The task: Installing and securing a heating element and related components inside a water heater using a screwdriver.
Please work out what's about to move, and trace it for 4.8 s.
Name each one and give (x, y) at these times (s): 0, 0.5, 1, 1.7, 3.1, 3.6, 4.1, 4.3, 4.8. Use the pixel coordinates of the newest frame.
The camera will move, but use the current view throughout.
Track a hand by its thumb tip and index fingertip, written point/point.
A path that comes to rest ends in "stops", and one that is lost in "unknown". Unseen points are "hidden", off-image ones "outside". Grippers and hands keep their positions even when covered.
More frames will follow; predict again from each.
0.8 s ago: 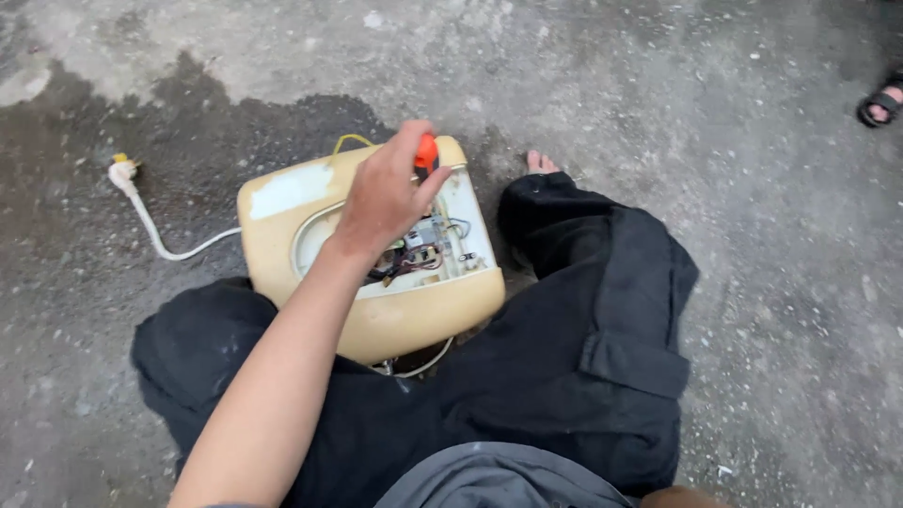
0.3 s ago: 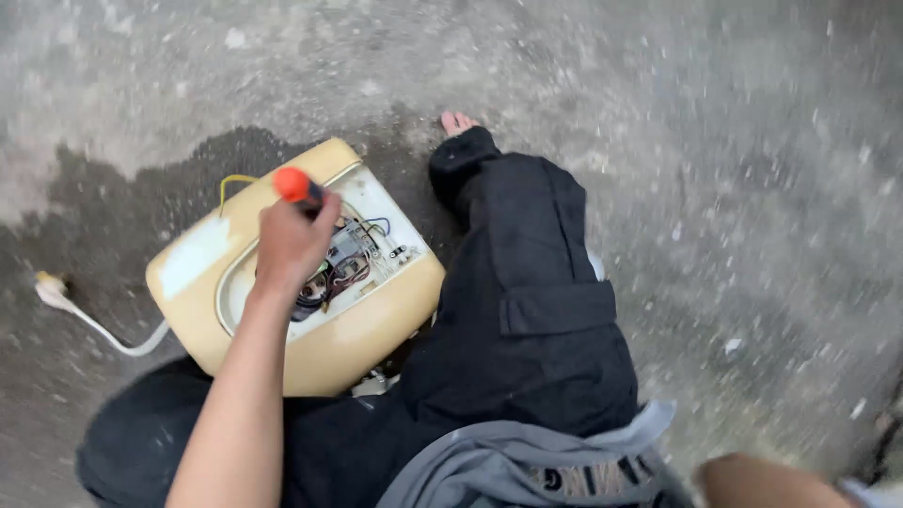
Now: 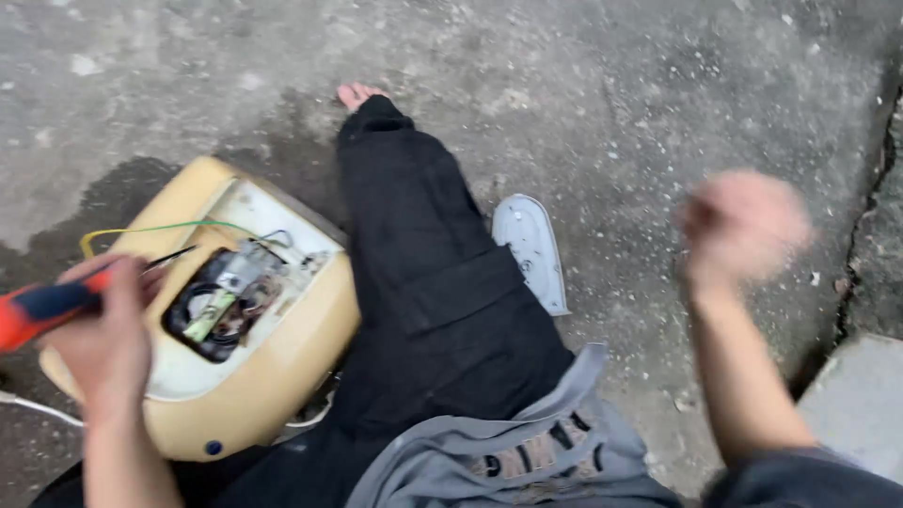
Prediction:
orange and blue screwdriver: (82, 294) (81, 473) (58, 449) outside hidden hidden hidden outside (160, 364)
left hand: (126, 265)/(119, 261) (30, 483)/(53, 466) (93, 405)/(103, 389) outside/(2, 411) unknown
right hand: (727, 189)/(702, 196) (553, 267)/(552, 266) (567, 231)/(568, 226) (242, 266)/(218, 266) (507, 195)/(509, 198) (529, 266)/(530, 264) (532, 253)/(534, 253) (562, 221)/(562, 218) (271, 262)/(244, 261)

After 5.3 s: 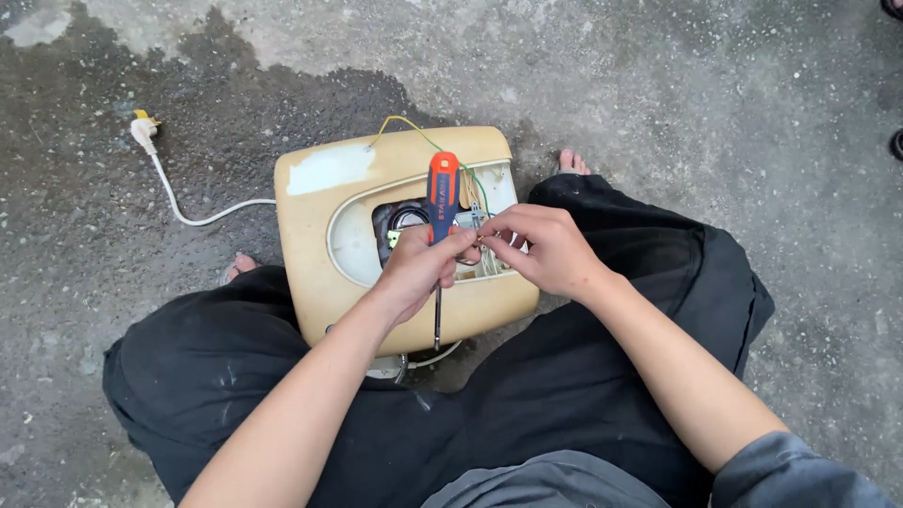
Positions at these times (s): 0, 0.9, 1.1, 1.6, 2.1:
orange and blue screwdriver: (440, 237) (422, 219) (425, 217) (426, 216) (433, 215)
left hand: (474, 234)/(474, 238) (449, 219)/(445, 223) (451, 216)/(450, 226) (453, 213)/(451, 227) (459, 213)/(457, 220)
right hand: (494, 240)/(487, 237) (495, 226)/(492, 225) (495, 226)/(493, 228) (494, 228)/(492, 230) (497, 223)/(488, 214)

